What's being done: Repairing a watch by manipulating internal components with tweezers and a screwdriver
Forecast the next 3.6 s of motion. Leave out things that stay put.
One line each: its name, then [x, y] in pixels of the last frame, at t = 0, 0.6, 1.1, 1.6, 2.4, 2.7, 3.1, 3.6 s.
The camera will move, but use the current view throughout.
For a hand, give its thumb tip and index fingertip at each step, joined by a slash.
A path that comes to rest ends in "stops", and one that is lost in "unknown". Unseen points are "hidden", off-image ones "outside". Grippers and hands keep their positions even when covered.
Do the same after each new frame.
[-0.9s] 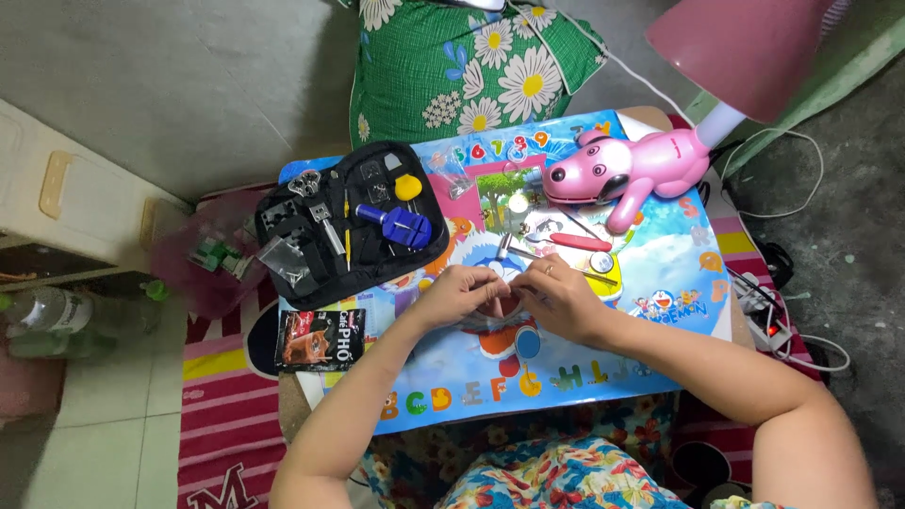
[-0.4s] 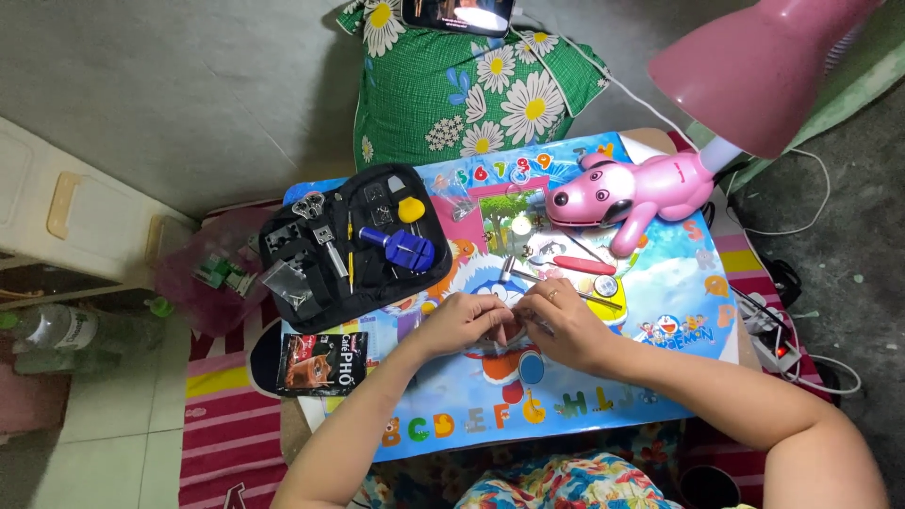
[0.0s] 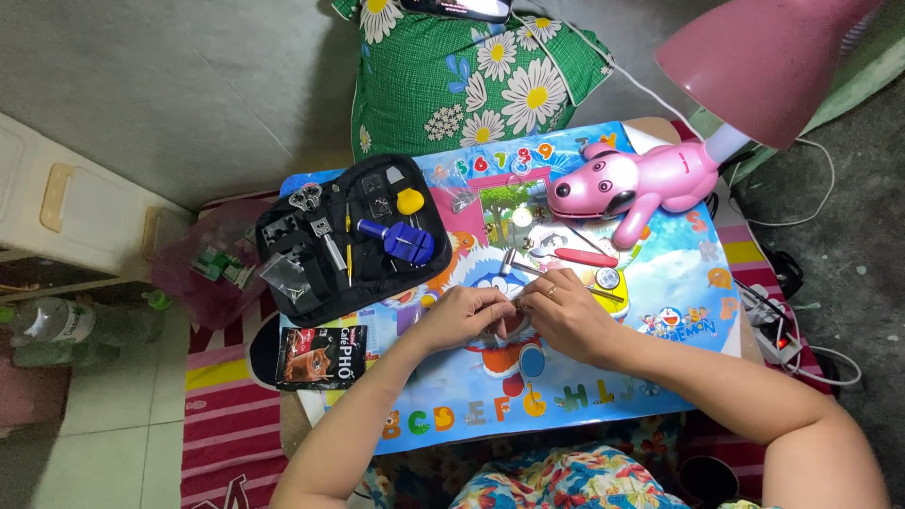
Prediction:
right hand: [527, 309]/[519, 305] [526, 315]/[511, 308] [523, 318]/[508, 304] [523, 314]/[510, 300] [520, 313]/[512, 297] [522, 317]/[513, 295] [520, 319]/[509, 301] [516, 326]/[501, 304]

